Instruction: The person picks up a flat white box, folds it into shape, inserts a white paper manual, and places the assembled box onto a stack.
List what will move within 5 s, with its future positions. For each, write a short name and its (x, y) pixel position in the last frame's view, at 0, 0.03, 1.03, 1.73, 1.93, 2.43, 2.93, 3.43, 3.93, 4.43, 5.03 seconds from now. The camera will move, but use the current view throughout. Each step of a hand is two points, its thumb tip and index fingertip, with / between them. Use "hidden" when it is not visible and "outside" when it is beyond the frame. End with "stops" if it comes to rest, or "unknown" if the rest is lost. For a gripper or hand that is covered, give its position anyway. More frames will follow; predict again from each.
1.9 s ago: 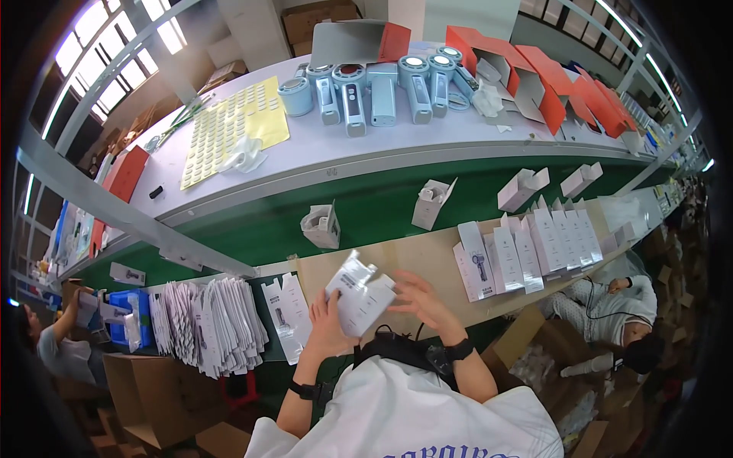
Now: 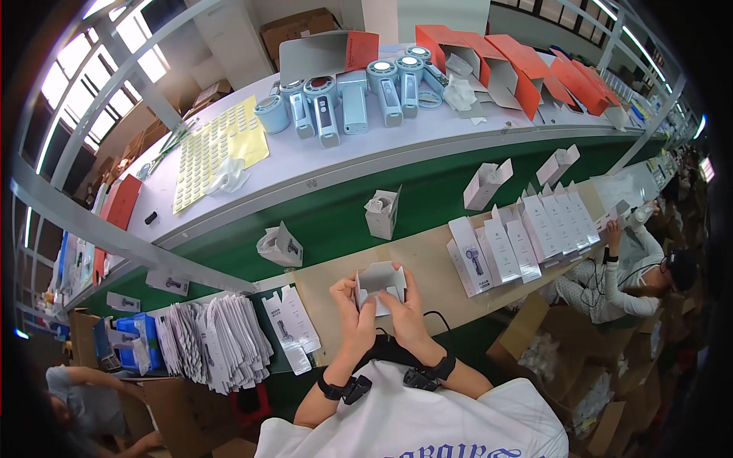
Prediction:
white product box: (380, 287) (380, 287) (379, 303) (380, 309) (384, 319) (458, 252) (482, 254) stops
white product box: (291, 327) (291, 327) (291, 327) (291, 327) (291, 327) (288, 324) (292, 322) (343, 309) (348, 304) (358, 306) (358, 311)
left hand: (371, 298)/(356, 285) (371, 298)/(355, 285) (369, 310)/(369, 292) (377, 313)/(363, 287) (389, 330)/(371, 289) (315, 310)/(282, 307) (314, 330)/(277, 325) (369, 338)/(327, 293) (372, 334)/(336, 280) (374, 343)/(348, 282) (370, 342)/(347, 288)
right hand: (383, 293)/(391, 266) (383, 294)/(391, 266) (389, 292)/(383, 272) (385, 303)/(384, 277) (396, 303)/(394, 273) (454, 288)/(460, 261) (440, 289)/(441, 273) (369, 306)/(365, 300) (392, 290)/(380, 290) (396, 304)/(379, 296) (389, 300)/(383, 289)

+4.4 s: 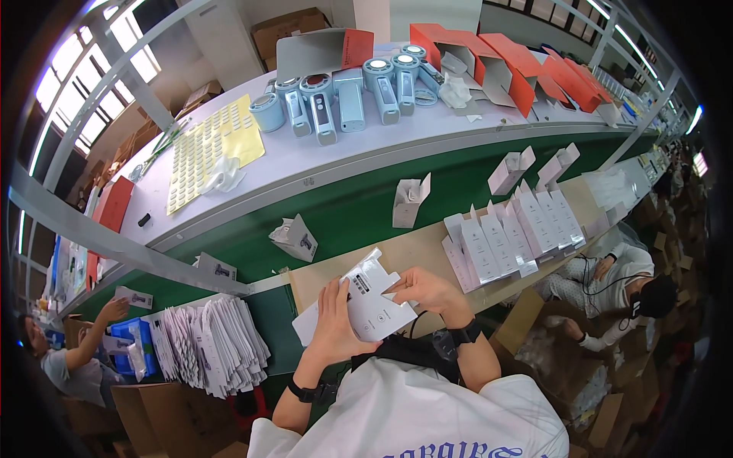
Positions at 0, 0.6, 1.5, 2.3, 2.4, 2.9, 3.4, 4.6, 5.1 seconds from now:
white product box: (357, 305) (357, 310) (382, 283) (376, 285) (378, 285) (378, 292) (372, 295) (377, 297) (374, 314)
left hand: (374, 342)/(347, 281) (370, 341)/(345, 286) (376, 301)/(360, 287) (362, 295)/(346, 269) (360, 296)/(344, 269) (370, 305)/(355, 270) (362, 301)/(352, 274) (374, 309)/(363, 275) (400, 352)/(389, 304)
right hand: (395, 302)/(378, 294) (387, 298)/(381, 288) (390, 288)/(397, 258) (383, 293)/(389, 262) (385, 293)/(390, 261) (384, 297)/(390, 265) (389, 294)/(384, 266) (382, 285)/(376, 266) (395, 285)/(383, 286)

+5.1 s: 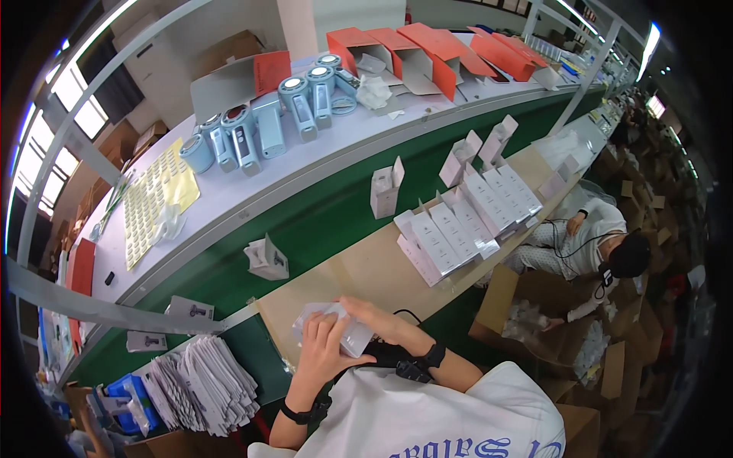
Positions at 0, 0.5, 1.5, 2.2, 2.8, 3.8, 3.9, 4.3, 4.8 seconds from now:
white product box: (334, 327) (476, 220) (440, 232) (476, 219) stops
white product box: hidden hidden (215, 389) (243, 361) (271, 329) (307, 322) (306, 317) (317, 329) (316, 344)
bundle of flat white boxes: (220, 382) (220, 382) (225, 379) (260, 353) (248, 358) stops
left hand: (370, 358)/(344, 316) (267, 338)/(244, 328) (232, 376)/(214, 387) (261, 359)/(236, 361) (305, 362)/(258, 333) (329, 353)/(288, 313) (327, 350)/(284, 311) (329, 367)/(300, 307) (333, 379)/(310, 319)
right hand: (350, 295)/(341, 298) (480, 247)/(484, 228) (427, 250)/(424, 241) (319, 339)/(314, 330) (289, 325)/(281, 320) (334, 303)/(327, 296) (337, 300)/(330, 291) (333, 329)/(318, 317) (338, 344)/(333, 338)

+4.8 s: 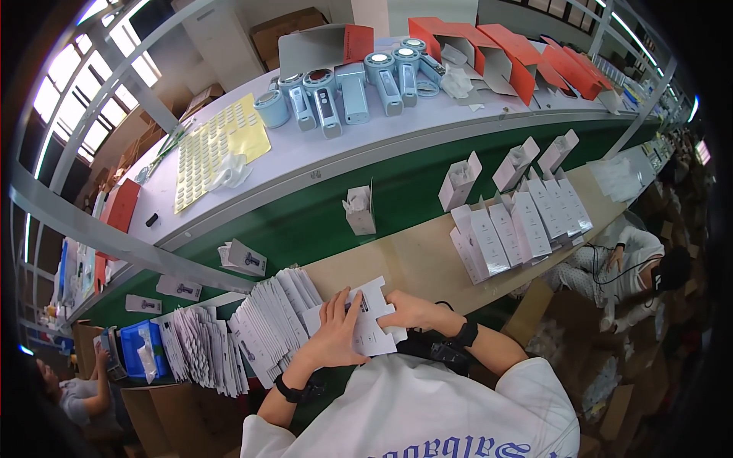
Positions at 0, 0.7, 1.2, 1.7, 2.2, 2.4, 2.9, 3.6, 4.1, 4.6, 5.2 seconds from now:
white product box: (357, 319) (350, 283) (391, 275) (386, 277) (378, 279) (376, 279) (379, 293) (381, 296) (381, 296) (385, 306) (371, 311)
left hand: (366, 358)/(357, 293) (363, 315)/(322, 277) (386, 305)/(367, 285) (374, 298)/(356, 269) (363, 292)/(346, 264) (363, 296)/(351, 267) (365, 293)/(366, 279) (379, 292)/(369, 276) (381, 296)/(371, 271) (397, 328)/(378, 277) (403, 355)/(381, 307)
right hand: (380, 323)/(375, 317) (401, 287)/(390, 274) (402, 284)/(398, 255) (399, 285)/(394, 255) (387, 288)/(388, 255) (391, 282)/(388, 250) (394, 283)/(384, 263) (387, 289)/(385, 273) (390, 288)/(386, 270) (392, 286)/(389, 257) (397, 284)/(377, 289)

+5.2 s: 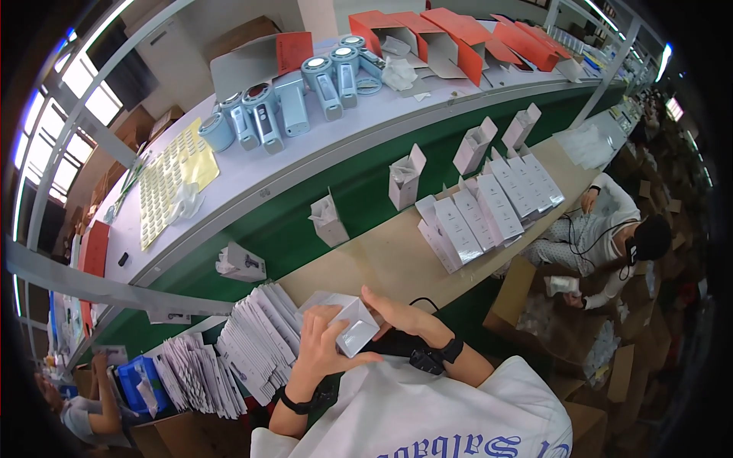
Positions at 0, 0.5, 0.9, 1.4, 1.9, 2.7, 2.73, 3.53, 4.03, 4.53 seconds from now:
white product box: (341, 321) (474, 229) (489, 214) (451, 224) (482, 218) stops
white product box: hidden (235, 348) (235, 348) (236, 355) (280, 315) (306, 318) (307, 318) (332, 290) (340, 290) (337, 302)
left hand: (381, 359)/(348, 316) (244, 331)/(222, 338) (265, 347)/(245, 351) (263, 354)/(241, 365) (318, 351)/(273, 328) (354, 345)/(324, 299) (354, 346)/(324, 300) (347, 312)/(310, 295) (341, 305)/(322, 280) (332, 302)/(332, 284)
right hand: (363, 289)/(348, 296) (480, 262)/(491, 236) (495, 243)/(510, 224) (446, 246)/(454, 225) (341, 298)/(333, 295) (365, 308)/(360, 308) (365, 309)/(360, 309) (351, 305)/(354, 264) (364, 290)/(361, 255) (358, 291)/(349, 272)

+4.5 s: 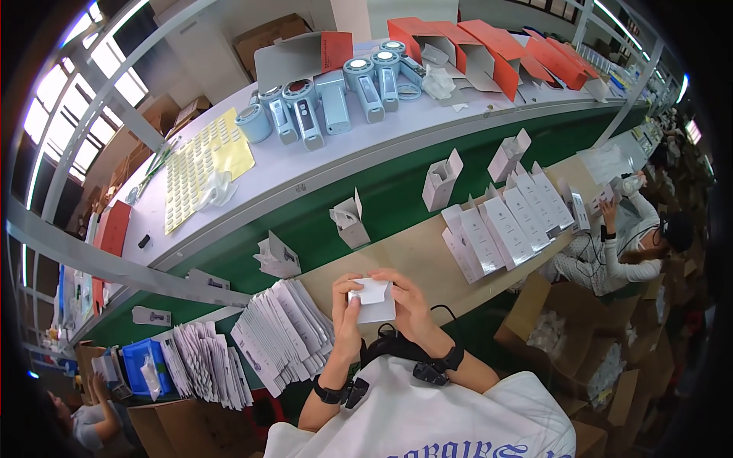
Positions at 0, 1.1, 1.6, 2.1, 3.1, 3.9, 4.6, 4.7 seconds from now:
white product box: (481, 240) (481, 240) (481, 240) (481, 240) (471, 241) (516, 225) stops
white product box: (526, 219) (526, 219) (526, 219) (526, 219) (532, 221) (561, 201) stops
white product box: (506, 231) (506, 231) (506, 231) (506, 231) (512, 231) (549, 208) stops
white product box: (371, 300) (376, 298) (387, 305) (393, 285) (486, 237) (531, 218) stops
stack of assembled white boxes: (508, 226) (508, 226) (508, 226) (508, 226) (517, 222) (546, 207) stops
left hand: (357, 302)/(359, 284) (375, 304)/(360, 280) (389, 329)/(370, 287) (397, 334)/(394, 311) (268, 334)/(251, 327) (266, 347)/(256, 351) (277, 342)/(259, 350) (279, 342)/(258, 348)
right hand: (384, 293)/(377, 273) (381, 293)/(376, 271) (401, 283)/(380, 271) (420, 293)/(411, 290) (456, 254)/(461, 250) (489, 247)/(491, 246) (447, 264)/(446, 253) (437, 265)/(435, 253)

